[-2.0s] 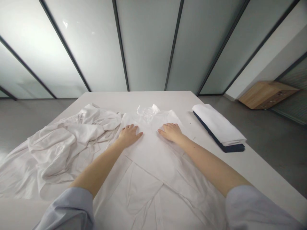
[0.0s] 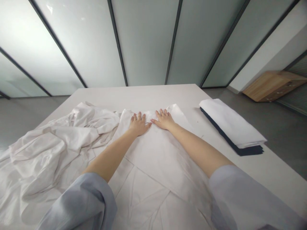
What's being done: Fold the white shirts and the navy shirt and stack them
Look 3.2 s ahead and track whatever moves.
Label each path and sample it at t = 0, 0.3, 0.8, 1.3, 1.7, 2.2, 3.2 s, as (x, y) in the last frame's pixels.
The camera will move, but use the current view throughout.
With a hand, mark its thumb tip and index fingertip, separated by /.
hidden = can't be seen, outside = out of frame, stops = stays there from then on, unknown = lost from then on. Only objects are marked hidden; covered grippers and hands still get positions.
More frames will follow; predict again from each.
white shirt: (153, 172) (154, 171) (157, 160) (157, 151) (154, 144) (156, 136) (156, 137)
right hand: (151, 120)/(156, 111) (151, 119)/(156, 110) (158, 130)/(160, 122) unknown

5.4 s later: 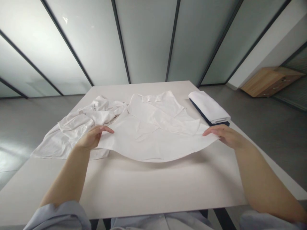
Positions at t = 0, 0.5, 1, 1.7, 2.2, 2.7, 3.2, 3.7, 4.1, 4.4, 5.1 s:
white shirt: (156, 129) (162, 104) (156, 117) (157, 113) (155, 117) (155, 118) (154, 118) (155, 112) (155, 112) (156, 113) (154, 115)
left hand: (105, 127)/(110, 132) (110, 89)/(122, 90) (137, 120)/(131, 113) (120, 101)/(122, 101) (122, 107)/(125, 107) (128, 109)/(124, 105) (153, 128)/(148, 126) unknown
right hand: (208, 130)/(205, 136) (209, 88)/(197, 88) (174, 118)/(176, 111) (187, 99)/(187, 99) (178, 102)/(178, 103) (177, 105)/(179, 100) (157, 127)/(158, 127) (157, 117)/(158, 119) (156, 119)/(156, 116) (161, 119)/(164, 115) (182, 115)/(186, 110)

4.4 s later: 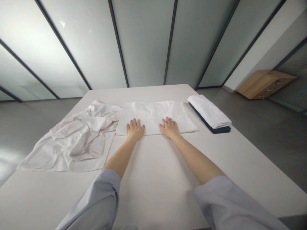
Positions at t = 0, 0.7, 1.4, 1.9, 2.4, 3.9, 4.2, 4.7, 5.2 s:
white shirt: (154, 118) (153, 120) (152, 121) (159, 126) (158, 127) (155, 129) (155, 124) (153, 85) (151, 124)
left hand: (143, 126)/(138, 120) (137, 140)/(135, 135) (150, 137)/(144, 128) (142, 123)/(139, 119) (141, 121)/(139, 119) (139, 124)/(139, 117) (136, 119)/(136, 115) (130, 97)/(132, 92) (137, 139)/(136, 130)
right hand: (161, 125)/(163, 120) (181, 120)/(185, 115) (161, 127)/(159, 123) (177, 119)/(177, 117) unknown

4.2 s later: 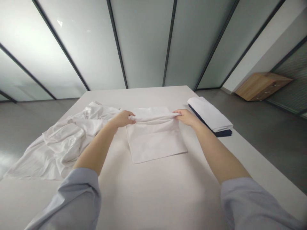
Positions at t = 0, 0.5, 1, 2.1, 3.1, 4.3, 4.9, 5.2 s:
white shirt: (154, 127) (153, 86) (150, 127) (150, 124) (151, 123) (153, 124) (153, 127) (154, 127)
left hand: (134, 122)/(135, 117) (128, 99)/(130, 94) (136, 143)/(135, 133) (144, 143)/(143, 129) (134, 131)/(134, 125) (134, 125)/(134, 127) (132, 126)/(130, 127) (140, 127)/(138, 119)
right hand: (176, 118)/(171, 116) (180, 99)/(177, 95) (173, 138)/(165, 131) (174, 137)/(164, 130) (171, 133)/(168, 128) (173, 124)/(172, 127) (173, 127)/(175, 128) (170, 127)/(172, 117)

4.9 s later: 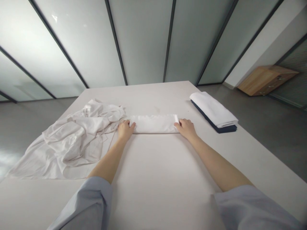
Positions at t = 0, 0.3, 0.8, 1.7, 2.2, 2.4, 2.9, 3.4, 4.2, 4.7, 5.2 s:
white shirt: (154, 124) (156, 124) (155, 124) (153, 125) (151, 123) (153, 124) (156, 127) (167, 127) (204, 109) (215, 102) (210, 107)
left hand: (133, 123)/(131, 124) (142, 124)/(139, 116) (153, 122)/(151, 117) (131, 119)/(130, 115) (129, 120)/(128, 118) stops
right hand: (175, 123)/(177, 125) (173, 123)/(174, 114) (156, 121)/(157, 117) (168, 121)/(173, 120) (154, 124)/(160, 117) (153, 126)/(161, 118) (159, 127)/(159, 125) (167, 127)/(167, 124) (205, 103)/(210, 104) (220, 92)/(223, 97) (213, 101)/(219, 103)

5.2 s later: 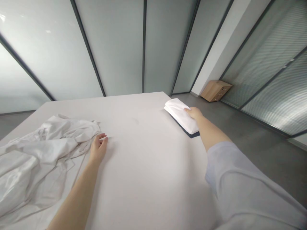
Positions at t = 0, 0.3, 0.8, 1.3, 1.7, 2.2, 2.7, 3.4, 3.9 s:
white shirt: (38, 150) (38, 150) (38, 150) (38, 150) (38, 150) (38, 150) (38, 150) (35, 157) hidden
left hand: (107, 138)/(105, 135) (108, 137)/(105, 135) (110, 138)/(109, 135) (115, 142)/(116, 139) (115, 142)/(116, 139) (115, 142)/(116, 139) (115, 142)/(116, 140) (88, 142)/(86, 135) unknown
right hand: (184, 109)/(188, 110) (184, 110)/(188, 108) (170, 113)/(171, 109) (143, 137)/(141, 133) stops

